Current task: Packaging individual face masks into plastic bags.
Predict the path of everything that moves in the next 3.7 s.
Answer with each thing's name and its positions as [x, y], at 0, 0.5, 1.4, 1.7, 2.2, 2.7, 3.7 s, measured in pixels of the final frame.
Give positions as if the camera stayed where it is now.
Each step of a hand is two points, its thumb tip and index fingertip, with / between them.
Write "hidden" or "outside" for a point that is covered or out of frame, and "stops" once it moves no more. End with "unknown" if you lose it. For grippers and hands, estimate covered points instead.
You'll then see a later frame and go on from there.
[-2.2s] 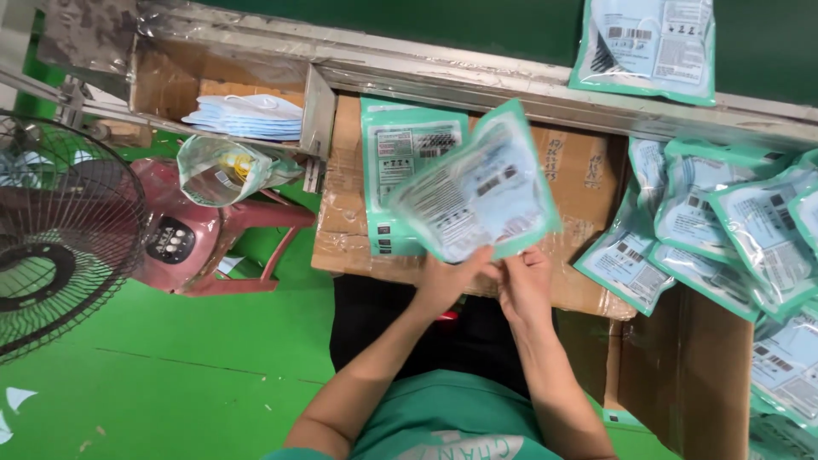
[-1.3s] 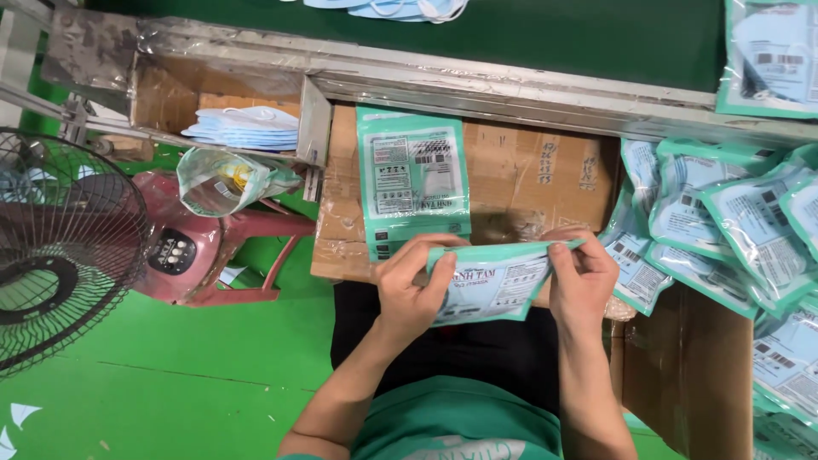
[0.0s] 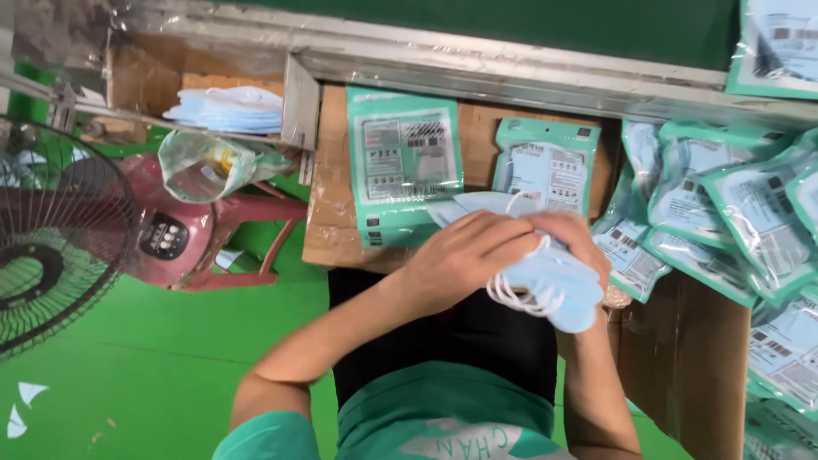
green plastic mask bag: [405, 156] [405, 156] [405, 156] [400, 154] [394, 182] [457, 188] [575, 279]
stack of blue face masks: [537, 262] [516, 251] [519, 247] [495, 226] [453, 248] [480, 249] hidden
left hand: [507, 267]/[533, 235] [485, 261]/[484, 236] [476, 266]/[470, 219] [410, 214]/[419, 197] [421, 223]/[422, 208] [448, 238]/[426, 207] [497, 273]/[497, 259]
right hand: [525, 251]/[566, 210] [520, 265]/[604, 207] [536, 255]/[543, 230] [524, 225]/[540, 204] [459, 241]/[474, 237] [501, 238]/[508, 217] [510, 273]/[523, 257]

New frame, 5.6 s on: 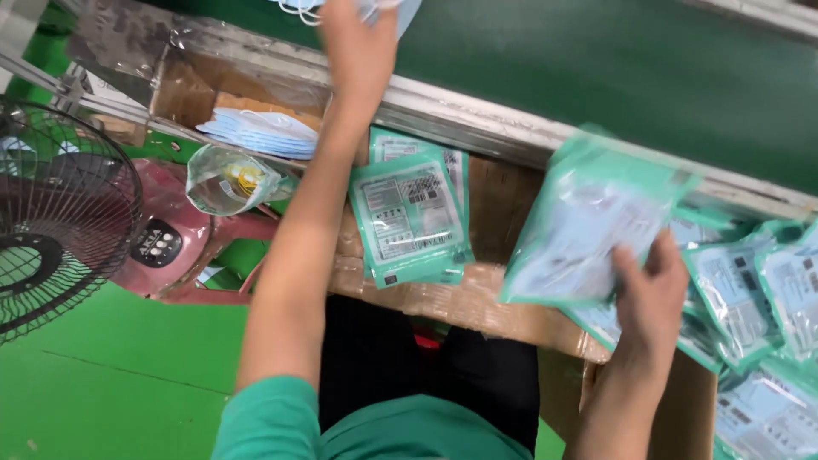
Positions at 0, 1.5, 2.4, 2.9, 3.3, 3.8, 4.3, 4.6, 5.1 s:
green plastic mask bag: [409, 215] [409, 215] [410, 206] [450, 247] [463, 236] [493, 245] [523, 319] [530, 326] [514, 339]
stack of blue face masks: hidden [568, 308] [466, 298] [475, 317] [494, 313] [512, 265] hidden hidden hidden
right hand: [606, 240]/[625, 209] [531, 322]/[621, 270] [491, 285]/[498, 263] [481, 293]/[492, 285] [504, 295]/[521, 278] [513, 299]/[505, 291] [521, 323]/[537, 304] [572, 313]/[600, 298] [549, 304]/[552, 303]

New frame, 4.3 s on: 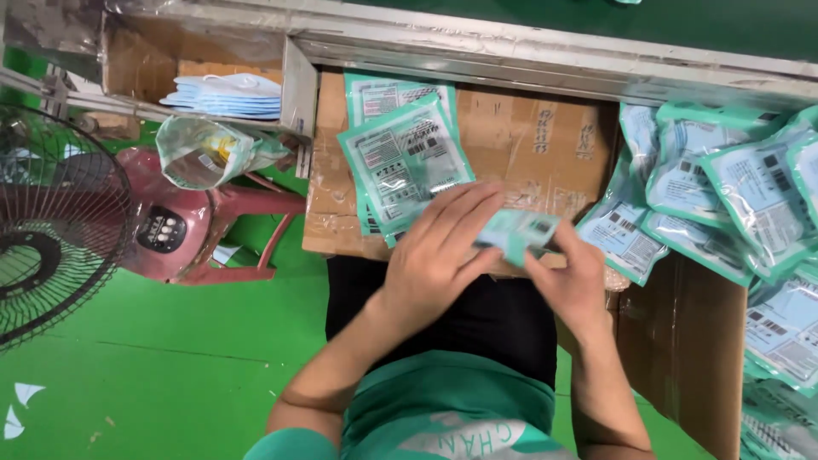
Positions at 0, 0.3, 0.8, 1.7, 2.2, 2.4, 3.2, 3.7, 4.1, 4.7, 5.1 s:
green plastic mask bag: [505, 233] [511, 238] [500, 255] [520, 166] stops
green plastic mask bag: [409, 161] [409, 161] [409, 161] [409, 161] [409, 161] [409, 161] [409, 161] [416, 187] [393, 172] [440, 178] [420, 166]
stack of blue face masks: hidden hidden hidden hidden [535, 249] [513, 218] [524, 241] [525, 237] [461, 248] [481, 238] [471, 208]
left hand: [498, 253]/[500, 214] [461, 226]/[459, 213] [463, 229]/[461, 222] unknown
right hand: [517, 245]/[531, 223] [567, 224]/[594, 202] [543, 220]/[546, 219] [519, 84]/[532, 42] [515, 238]/[548, 180] [513, 251]/[550, 186] [519, 259]/[566, 200] [551, 236]/[562, 212] [474, 236]/[478, 220] [497, 221]/[507, 202] [482, 243]/[477, 237]

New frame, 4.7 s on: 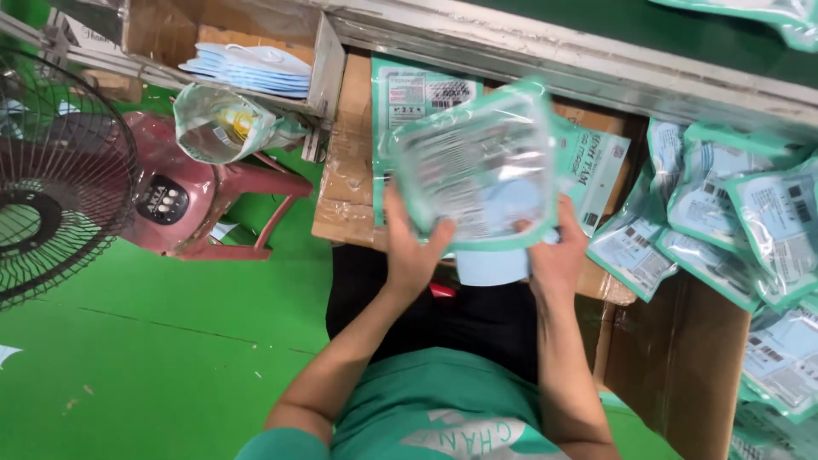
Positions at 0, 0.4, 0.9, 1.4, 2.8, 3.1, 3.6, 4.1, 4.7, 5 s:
green plastic mask bag: [585, 169] [585, 169] [585, 169] [585, 169] [610, 146] outside hidden hidden hidden hidden
green plastic mask bag: [476, 169] [449, 156] [504, 242] [525, 267] outside hidden hidden hidden hidden hidden
stack of blue face masks: [498, 236] [491, 206] hidden hidden hidden hidden hidden hidden hidden hidden
stack of blue face masks: hidden hidden hidden hidden hidden [432, 39] [543, 226] [547, 233] [522, 254] [502, 264]
left hand: [456, 228]/[437, 201] [463, 217]/[462, 204] [503, 257]/[508, 224] [480, 236]/[478, 232] unknown
right hand: [516, 221]/[529, 203] [496, 242]/[491, 235] [514, 259]/[533, 238] [604, 237]/[606, 241] [607, 187]/[623, 159] [698, 61]/outside [543, 236]/[582, 190] [550, 254]/[574, 221] [553, 253]/[558, 235] [519, 254]/[525, 236]

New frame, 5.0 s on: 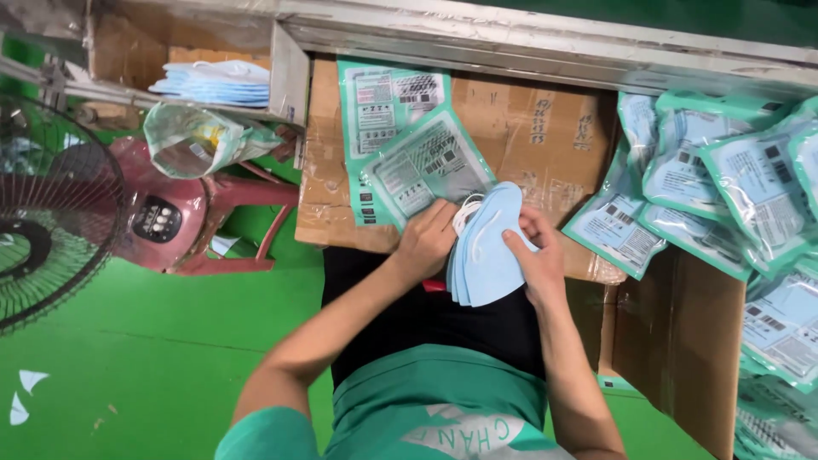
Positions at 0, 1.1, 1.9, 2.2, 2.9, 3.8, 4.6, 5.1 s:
green plastic mask bag: [424, 169] [482, 139] [584, 252] [639, 236] outside hidden hidden hidden
green plastic mask bag: [392, 102] [392, 102] [392, 102] [392, 102] [392, 102] [392, 102] [392, 102] [371, 131]
stack of blue face masks: [488, 245] [513, 185] hidden hidden hidden hidden hidden hidden
stack of blue face masks: hidden hidden outside outside outside [521, 220] [526, 206] [444, 197]
left hand: [456, 228]/[461, 219] [482, 210]/[484, 201] [514, 247]/[520, 226] [468, 209]/[469, 198] [447, 22]/outside [509, 244]/[492, 165] [487, 219]/[481, 176] [421, 172]/[424, 160]
right hand: [505, 234]/[509, 215] [516, 224]/[506, 216] [527, 246]/[537, 228] [585, 213]/[594, 205] [654, 50]/[695, 38] [511, 242]/[577, 176] [546, 210]/[551, 189] [468, 183]/[474, 163]

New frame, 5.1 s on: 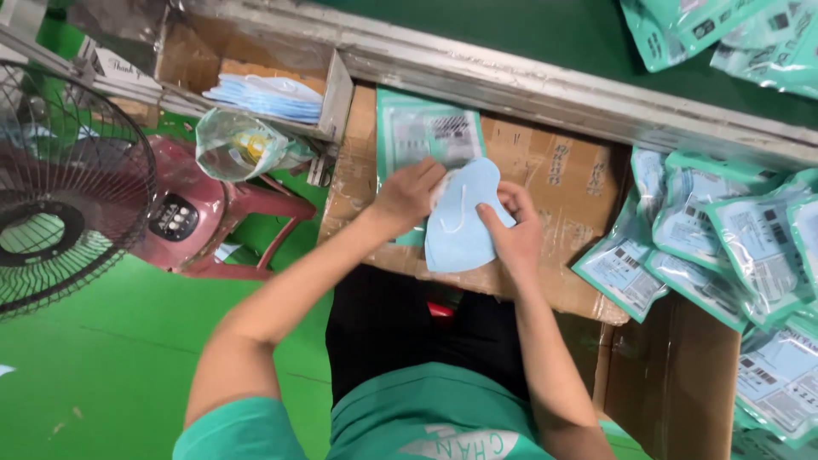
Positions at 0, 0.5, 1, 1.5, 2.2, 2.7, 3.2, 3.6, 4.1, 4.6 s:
green plastic mask bag: [428, 143] [482, 165] [501, 162] [529, 180] [569, 247] [541, 248] [538, 272] [541, 255] [737, 1] hidden
stack of blue face masks: [463, 217] [496, 231] [526, 227] [559, 184] hidden hidden hidden hidden hidden hidden
stack of blue face masks: hidden [455, 4] [455, 4] [455, 4] [455, 4] [455, 4] [455, 4] [455, 4] outside [551, 248]
left hand: [440, 193]/[445, 182] [481, 232]/[484, 220] [494, 227]/[494, 216] [514, 254]/[518, 243] [536, 239]/[546, 221] [490, 219]/[495, 208] [500, 237]/[500, 234] [521, 232]/[520, 223] outside [521, 278]/[514, 191]
right hand: [483, 208]/[490, 190] [505, 222]/[521, 213] [543, 229]/[556, 213] [538, 233]/[530, 226] [568, 273]/[572, 259] [575, 265]/[591, 245] [597, 247]/[599, 252] [552, 237]/[557, 231] [583, 161]/[618, 118] [536, 268]/[563, 224]

